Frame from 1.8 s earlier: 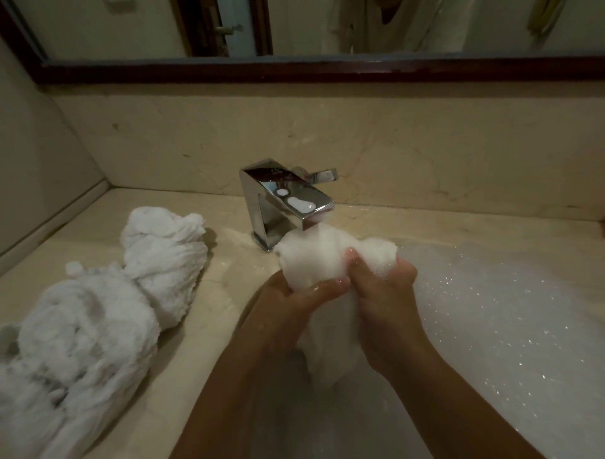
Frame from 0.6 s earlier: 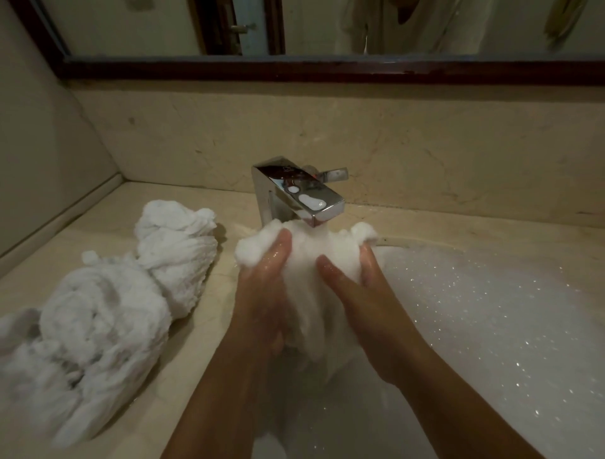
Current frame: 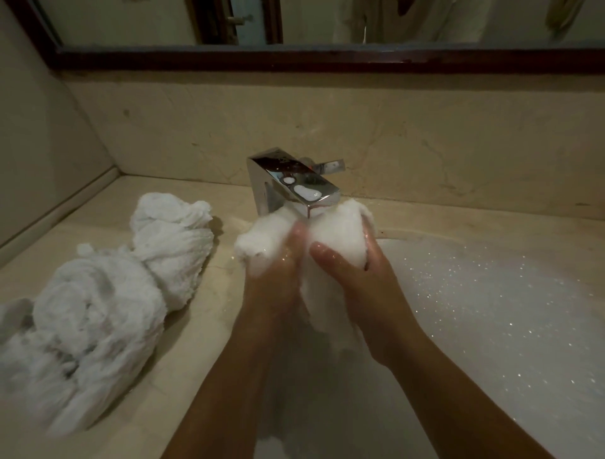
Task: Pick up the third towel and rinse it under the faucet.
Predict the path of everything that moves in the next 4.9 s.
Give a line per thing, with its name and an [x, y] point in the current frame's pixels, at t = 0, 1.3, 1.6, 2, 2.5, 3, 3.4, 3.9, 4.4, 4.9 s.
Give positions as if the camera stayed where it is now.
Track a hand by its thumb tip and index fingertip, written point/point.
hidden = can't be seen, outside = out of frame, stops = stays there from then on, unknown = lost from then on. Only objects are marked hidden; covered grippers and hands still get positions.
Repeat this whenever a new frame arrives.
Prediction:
small wet white towel: [317, 260] [320, 270] [320, 274] [329, 282] [329, 285] [317, 285] [319, 296] [327, 288] [329, 290] [314, 296]
right hand: [311, 246]/[342, 212] [357, 224]/[334, 241] [348, 241]/[323, 245] [342, 242]/[333, 248] [333, 271]/[352, 227] [335, 254]/[334, 255] [342, 249]/[316, 253] [332, 263]/[334, 242] [327, 266]/[337, 231] [321, 263]/[329, 239]

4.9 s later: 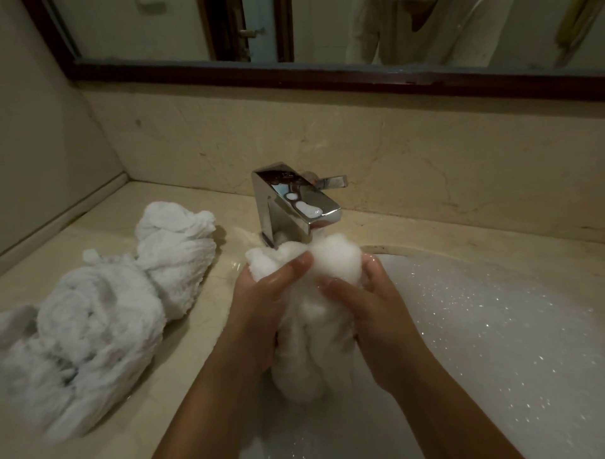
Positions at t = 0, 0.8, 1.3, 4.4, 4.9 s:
small wet white towel: [312, 310] [313, 310] [320, 306] hidden [321, 272]
left hand: [311, 258]/[303, 251] [301, 250]/[290, 243] [313, 234]/[316, 242] unknown
right hand: [320, 278]/[329, 253] [335, 268]/[330, 260] [344, 261]/[320, 255] unknown

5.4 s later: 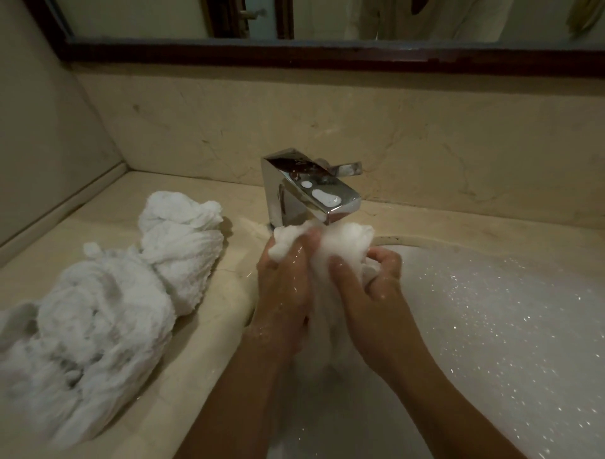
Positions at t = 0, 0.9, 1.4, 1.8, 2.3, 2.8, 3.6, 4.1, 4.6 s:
small wet white towel: [327, 279] [335, 281] [322, 277] [340, 281] [326, 277] [341, 277] [325, 249] [326, 262] [327, 276]
left hand: [312, 224]/[319, 224] [332, 236]/[355, 239] [319, 237]/[316, 240] [359, 262]/[347, 242] [306, 219]/[317, 230] [363, 252]/[345, 241] [356, 245]/[345, 241] unknown
right hand: [335, 248]/[356, 239] [354, 245]/[368, 238] [340, 256]/[352, 222] [361, 232]/[366, 237] [351, 235]/[358, 248] [368, 237]/[376, 235] [358, 236]/[349, 244] unknown

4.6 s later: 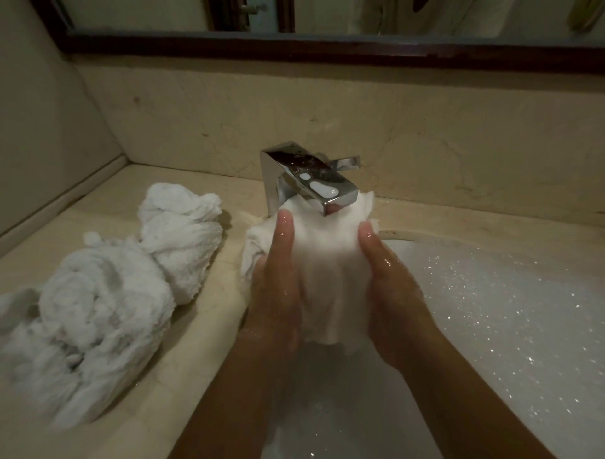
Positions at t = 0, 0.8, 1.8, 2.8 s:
small wet white towel: [324, 268] [342, 284] [335, 267] [328, 276]
left hand: [285, 209]/[305, 219] [335, 231]/[327, 242] [325, 227]/[322, 235] [299, 217]/[321, 240]
right hand: [363, 213]/[338, 230] [352, 244]/[332, 246] [354, 246]/[374, 230] [341, 238]/[349, 226]

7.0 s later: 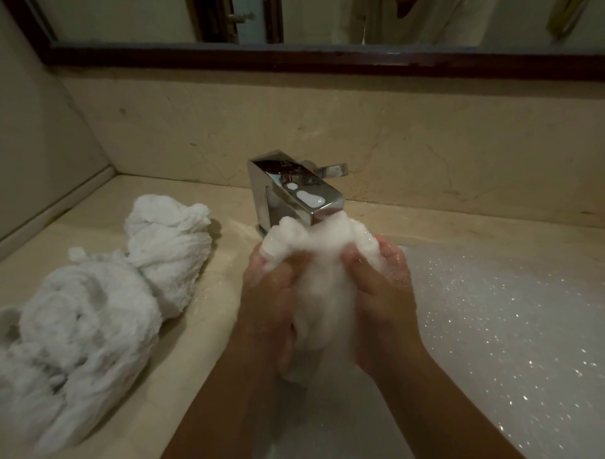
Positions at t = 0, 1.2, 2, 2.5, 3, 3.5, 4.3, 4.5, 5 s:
small wet white towel: [321, 284] [327, 278] [330, 271] [326, 265] [322, 260] [319, 278] [316, 282] [312, 284] [315, 278]
left hand: [312, 245]/[310, 243] [343, 256]/[284, 224] [328, 269]/[317, 242] unknown
right hand: [342, 240]/[356, 230] [340, 242]/[330, 234] [348, 231]/[333, 235] unknown

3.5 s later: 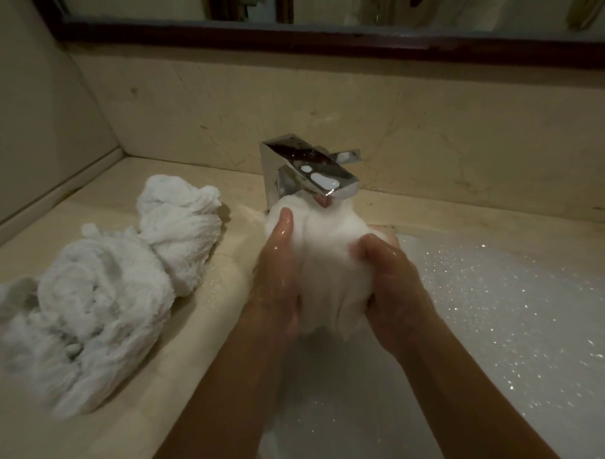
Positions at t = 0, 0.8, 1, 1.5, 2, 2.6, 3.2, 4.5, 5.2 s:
left hand: [294, 199]/[313, 218] [304, 204]/[308, 215] [289, 206]/[323, 219] [320, 227]/[322, 229] [321, 224]/[328, 226] [345, 212]/[330, 231] [314, 218]/[328, 231] [287, 203]/[306, 217] [303, 212]/[310, 223]
right hand: [350, 250]/[345, 232] [335, 240]/[342, 216] [322, 256]/[333, 225] [344, 227]/[337, 223] [345, 225]/[352, 217] [363, 219]/[348, 244] [358, 217]/[371, 214] [371, 210]/[365, 217] [376, 216]/[367, 212]

